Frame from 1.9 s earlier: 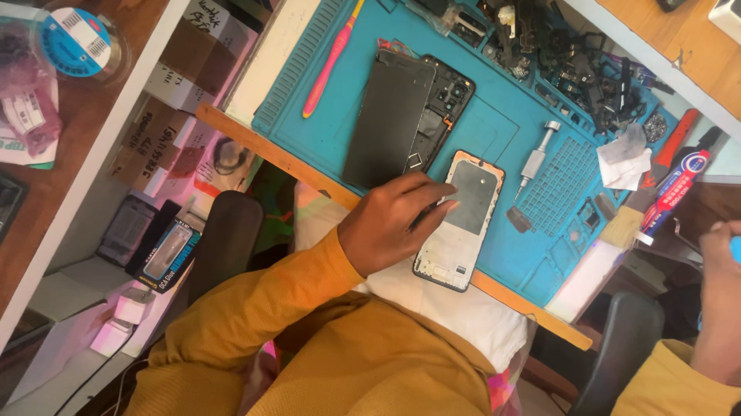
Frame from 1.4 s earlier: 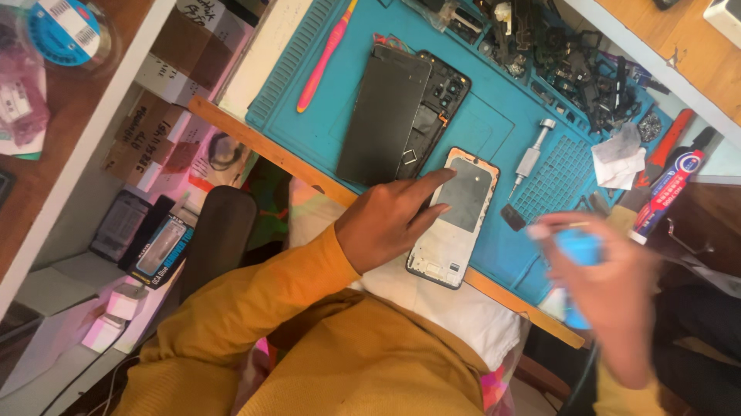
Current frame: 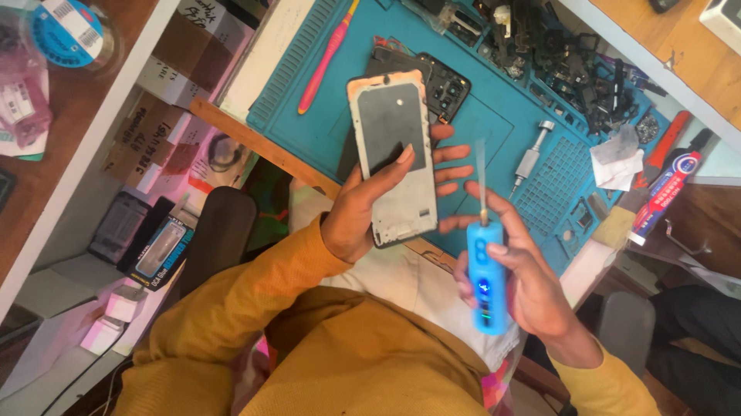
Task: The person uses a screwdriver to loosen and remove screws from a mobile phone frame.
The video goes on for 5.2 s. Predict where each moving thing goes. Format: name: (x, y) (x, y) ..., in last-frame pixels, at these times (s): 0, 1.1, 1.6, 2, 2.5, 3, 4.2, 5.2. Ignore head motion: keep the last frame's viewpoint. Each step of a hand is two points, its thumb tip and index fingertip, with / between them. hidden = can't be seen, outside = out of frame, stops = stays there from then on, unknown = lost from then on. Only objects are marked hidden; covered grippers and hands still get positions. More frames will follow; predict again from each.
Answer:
silver phone frame with black patch: (394, 158) (375, 144) (377, 147) (400, 164) (406, 168) (409, 168) (409, 173) (410, 179)
blue electric screwdriver: (486, 277) (475, 291) (475, 290) (478, 286) (483, 281) (483, 280) (474, 278) (477, 269)
left hand: (406, 151)/(443, 131) (384, 129)/(427, 105) (383, 131)/(428, 112) (408, 152)/(452, 136) (414, 157)/(456, 147) (417, 162)/(458, 149) (420, 169)/(456, 148) (433, 191)/(459, 153)
right hand: (491, 247)/(473, 185) (458, 285)/(452, 201) (457, 281)/(452, 202) (461, 275)/(461, 197) (468, 272)/(469, 194) (468, 270)/(474, 193) (457, 266)/(459, 200) (456, 267)/(469, 207)

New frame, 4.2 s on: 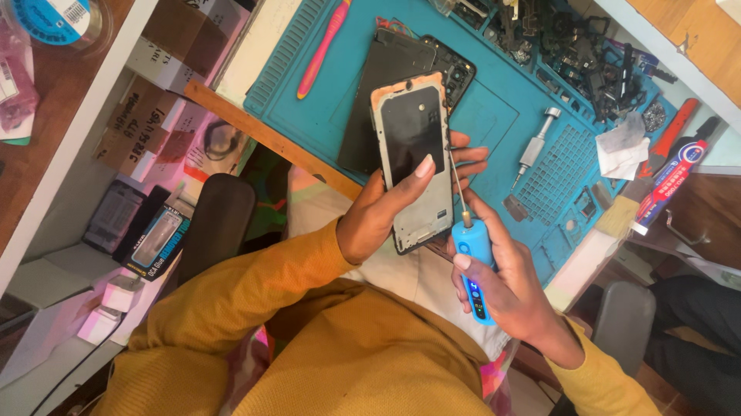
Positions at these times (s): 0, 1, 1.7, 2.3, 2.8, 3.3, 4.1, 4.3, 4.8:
silver phone frame with black patch: (413, 163) (414, 169) (412, 173) (431, 187) (422, 175) (411, 165) (422, 169) stops
blue electric screwdriver: (477, 272) (480, 262) (473, 262) (485, 251) (480, 254) (476, 265) stops
left hand: (425, 158)/(463, 137) (439, 182)/(466, 142) (442, 190)/(465, 152) (453, 206)/(479, 163) (446, 193)/(469, 142) (436, 177)/(464, 129) (430, 173)/(461, 119) (430, 170)/(462, 116) (435, 175)/(463, 119)
right hand: (460, 259)/(463, 191) (459, 260)/(473, 199) (454, 253)/(466, 202) (464, 244)/(476, 197) (461, 247)/(473, 197) (455, 257)/(459, 201) (460, 262)/(459, 219) (463, 259)/(460, 219) (463, 256)/(459, 217)

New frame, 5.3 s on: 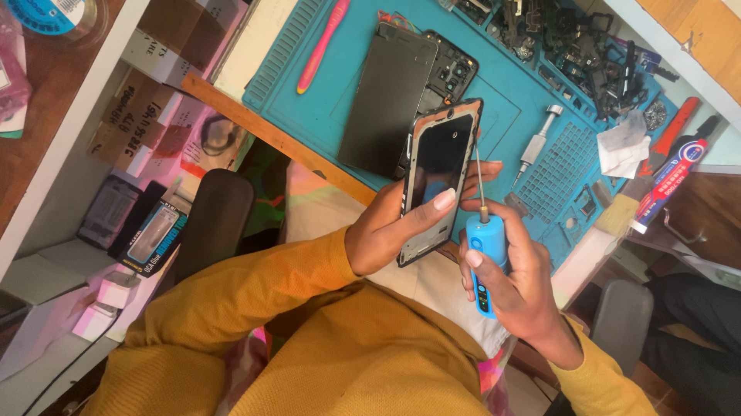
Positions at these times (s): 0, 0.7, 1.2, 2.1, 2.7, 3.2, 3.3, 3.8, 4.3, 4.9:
silver phone frame with black patch: (438, 183) (443, 227) (468, 154) (389, 139) (383, 150) (378, 165) (380, 165) (373, 163) (369, 157) (374, 163)
blue electric screwdriver: (486, 262) (550, 235) (533, 255) (436, 310) (432, 308) (425, 303) (425, 302) (421, 302) (430, 298) (425, 290)
left hand: (447, 195)/(482, 158) (457, 216)/(484, 173) (337, 141)/(448, 136) (317, 110)/(411, 98) (323, 126)/(412, 104) (319, 124)/(410, 151) (321, 123)/(412, 149) (311, 125)/(405, 154) (306, 118)/(400, 145) (313, 124)/(405, 153)
right hand: (469, 251)/(469, 206) (531, 222)/(557, 178) (517, 229)/(533, 195) (414, 306)/(396, 256) (412, 308)/(395, 268) (406, 300)/(392, 265) (407, 298)/(395, 266) (404, 300)/(392, 268) (412, 299)/(402, 266) (404, 288)/(402, 251)

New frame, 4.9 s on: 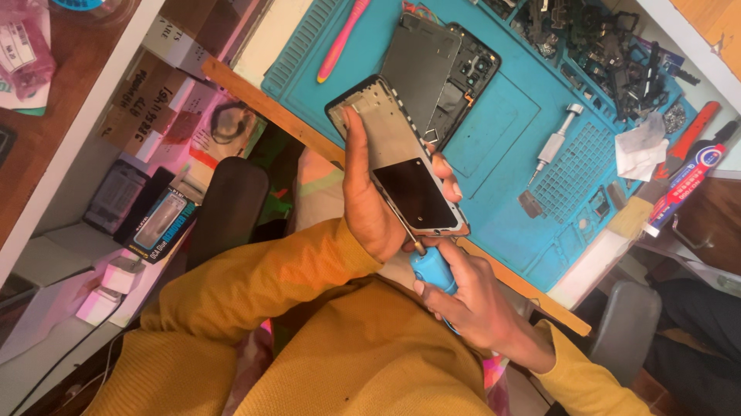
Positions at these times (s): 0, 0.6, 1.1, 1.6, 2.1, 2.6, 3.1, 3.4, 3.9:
silver phone frame with black patch: (396, 157) (409, 141) (397, 152) (393, 157) (390, 154) (386, 147) (400, 168) (403, 172) (388, 145)
blue electric screwdriver: (438, 288) (456, 291) (446, 303) (435, 303) (438, 301) (443, 302) (436, 297) (435, 296) (440, 300)
left hand: (336, 114)/(428, 148) (352, 110)/(428, 84) (339, 103)/(429, 123) (330, 116)/(423, 135) (327, 114)/(418, 132) (309, 113)/(418, 125) (334, 137)/(438, 142) (336, 145)/(438, 152) (309, 111)/(424, 110)
right hand: (416, 285)/(415, 247) (436, 289)/(420, 244) (425, 302)/(402, 257) (418, 301)/(401, 263) (421, 301)/(404, 263) (425, 303)/(407, 263) (420, 302)/(407, 267) (415, 297)/(408, 268) (422, 302)/(402, 265)

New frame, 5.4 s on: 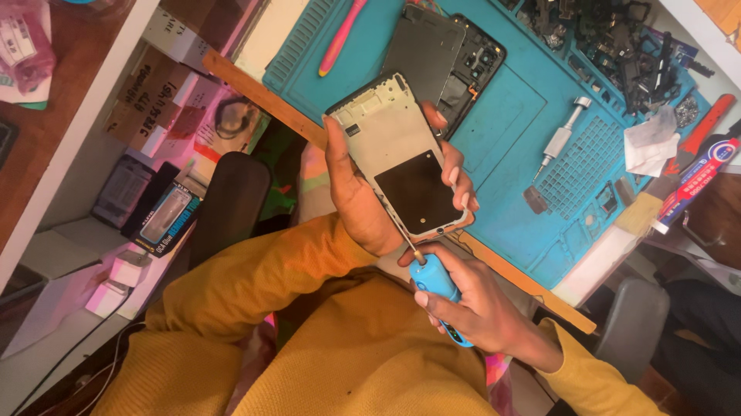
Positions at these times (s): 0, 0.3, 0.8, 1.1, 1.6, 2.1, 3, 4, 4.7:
silver phone frame with black patch: (398, 156) (404, 159) (412, 158) (413, 128) (413, 97) (408, 88) (398, 92) (391, 92) (383, 83)
blue electric screwdriver: (440, 298) (452, 303) (481, 299) (467, 293) (448, 296) (440, 297) (440, 289) (452, 289) (454, 293)
left hand: (317, 116)/(437, 129) (340, 115)/(442, 121) (415, 137)/(428, 86) (347, 75)/(447, 69) (348, 61)/(453, 44) (344, 59)/(445, 27) (329, 75)/(451, 81) (323, 72)/(437, 86) (311, 66)/(436, 47)
right hand: (419, 296)/(407, 265) (428, 298)/(414, 266) (457, 289)/(445, 239) (444, 278)/(431, 228) (426, 285)/(411, 235) (417, 284)/(408, 246) (418, 283)/(406, 246) (430, 279)/(418, 246) (432, 288)/(415, 249)

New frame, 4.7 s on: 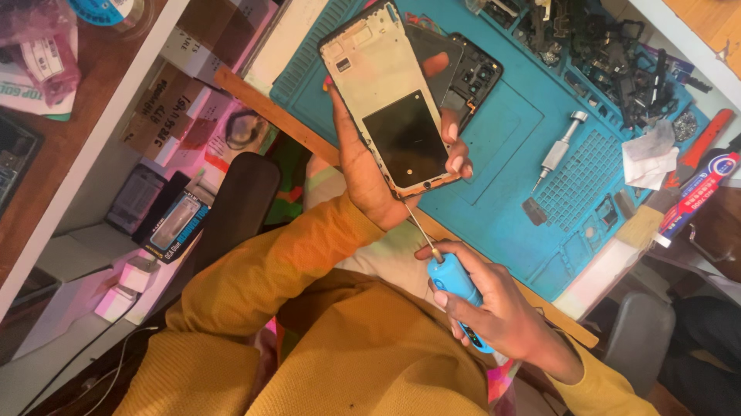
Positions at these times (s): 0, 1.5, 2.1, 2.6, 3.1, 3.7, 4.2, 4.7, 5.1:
silver phone frame with black patch: (389, 99) (408, 109) (427, 128) (405, 102) (402, 101) (403, 101) (388, 105) stops
blue electric screwdriver: (460, 302) (449, 291) (442, 287) (465, 296) (466, 300) stops
left hand: (321, 84)/(440, 65) (345, 90)/(457, 109) (362, 104)/(479, 134) (342, 86)/(457, 67) (335, 83)/(464, 74) (340, 79)/(450, 57) (317, 93)/(458, 71) (316, 92)/(451, 75) (318, 97)/(458, 84)
right hand: (438, 297)/(421, 259) (431, 287)/(419, 253) (422, 282)/(417, 249) (439, 289)/(424, 250) (446, 296)/(431, 267) (446, 308)/(425, 274) (449, 299)/(426, 266) stops

